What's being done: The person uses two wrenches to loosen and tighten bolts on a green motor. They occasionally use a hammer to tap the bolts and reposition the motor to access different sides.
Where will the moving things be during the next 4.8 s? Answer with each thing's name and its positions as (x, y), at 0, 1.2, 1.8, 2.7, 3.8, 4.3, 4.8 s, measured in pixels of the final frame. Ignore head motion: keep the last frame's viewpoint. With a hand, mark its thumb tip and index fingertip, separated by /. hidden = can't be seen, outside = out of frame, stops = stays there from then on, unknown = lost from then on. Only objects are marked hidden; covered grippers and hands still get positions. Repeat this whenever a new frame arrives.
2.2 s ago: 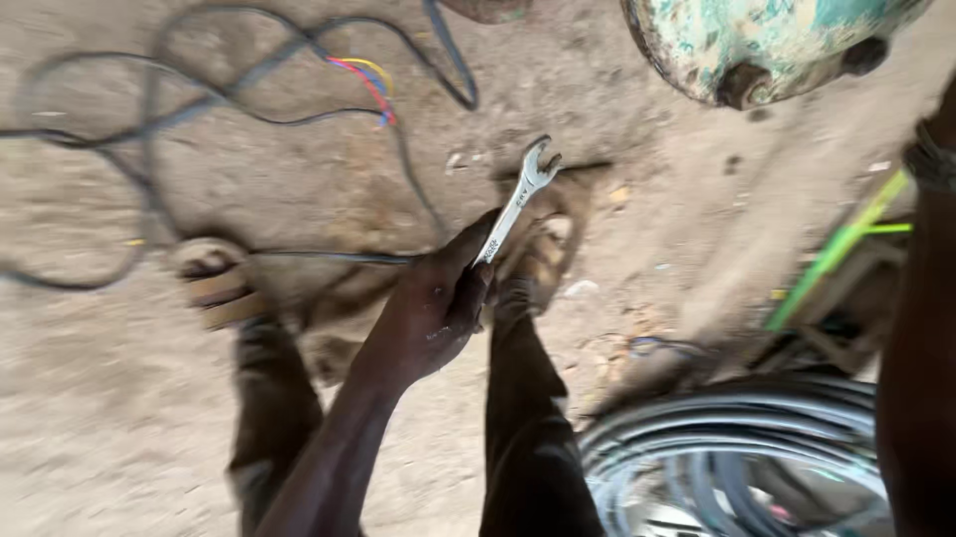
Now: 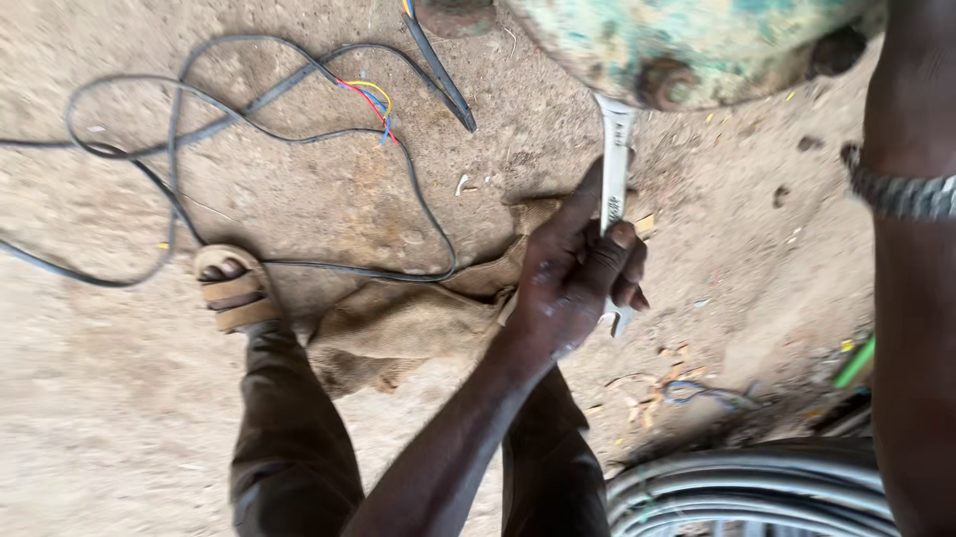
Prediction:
small open-ended wrench: (614, 209) (605, 189) (592, 186) (577, 181) (572, 204) (404, 234) (108, 315)
long ring wrench: hidden (698, 226) (654, 230) (609, 216) (535, 276) (557, 211) (600, 265)
left hand: (619, 234)/(611, 161) (604, 200)/(606, 141) (593, 191)/(593, 131) (585, 184)/(591, 141) (586, 219)/(585, 226) (419, 231)/(426, 238) (114, 313)/(151, 296)
right hand: (874, 54)/(882, 25) (721, 273)/(707, 311) (677, 266)/(672, 318) (640, 308)/(612, 297) (529, 378)/(498, 400) (525, 271)/(510, 282) (577, 318)/(561, 341)

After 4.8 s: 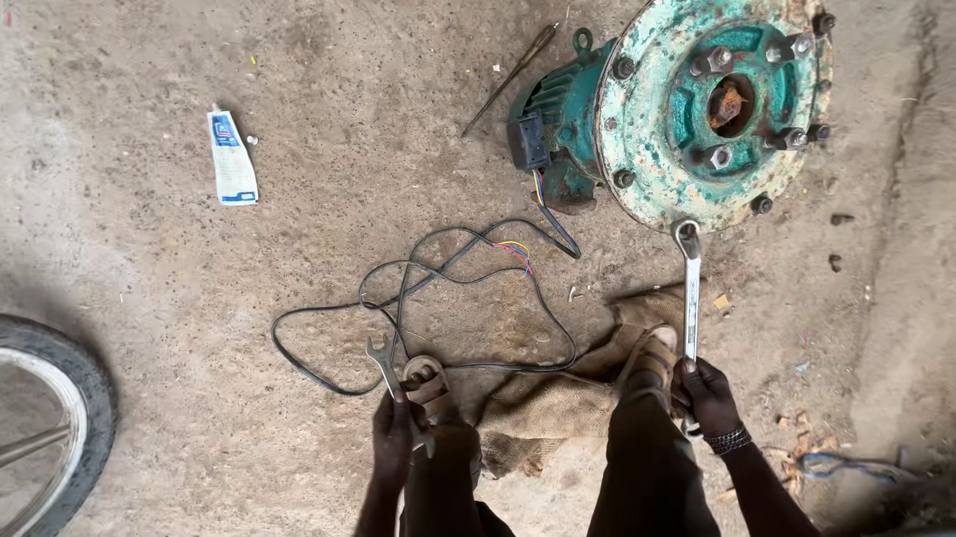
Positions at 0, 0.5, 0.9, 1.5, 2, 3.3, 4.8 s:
small open-ended wrench: (400, 395) (513, 266) (523, 264) (584, 232) hidden (516, 242) (466, 218)
long ring wrench: (692, 325) (776, 198) (772, 171) hidden hidden (553, 364) (434, 238)
left hand: (405, 393)/(418, 383) (519, 269)/(527, 243) (528, 265)/(540, 253) (556, 247)/(575, 243) (598, 243)/(594, 259) (517, 238)/(489, 258) (457, 236)/(455, 225)
right hand: (686, 363)/(680, 382) (716, 253)/(705, 268) (754, 174)/(721, 207) (830, 267)/(793, 291) (818, 240)/(784, 268) (554, 391)/(537, 420) (386, 230)/(376, 206)

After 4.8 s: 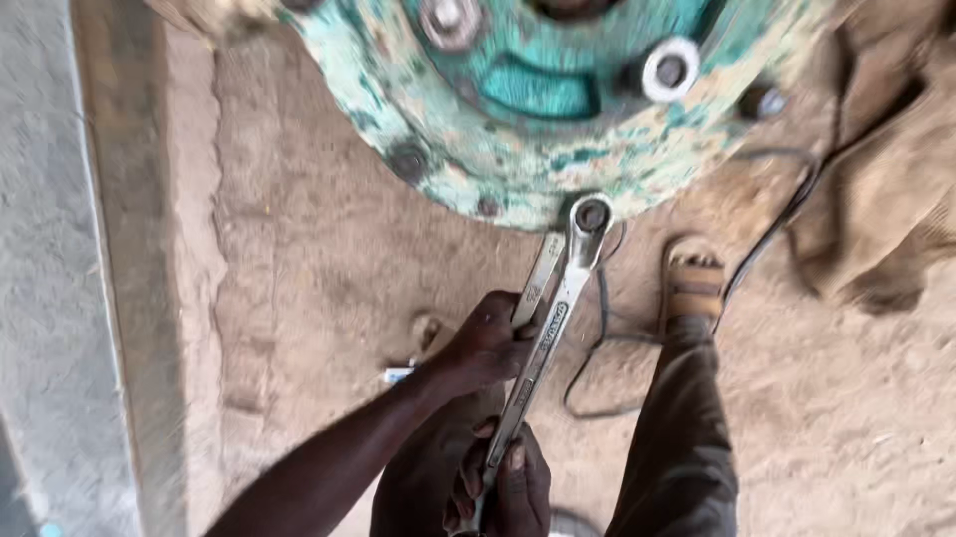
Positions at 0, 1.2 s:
small open-ended wrench: (527, 306) (535, 279)
long ring wrench: (532, 373) (693, 319)
right hand: (499, 446)/(471, 435) (722, 390)/(715, 423)

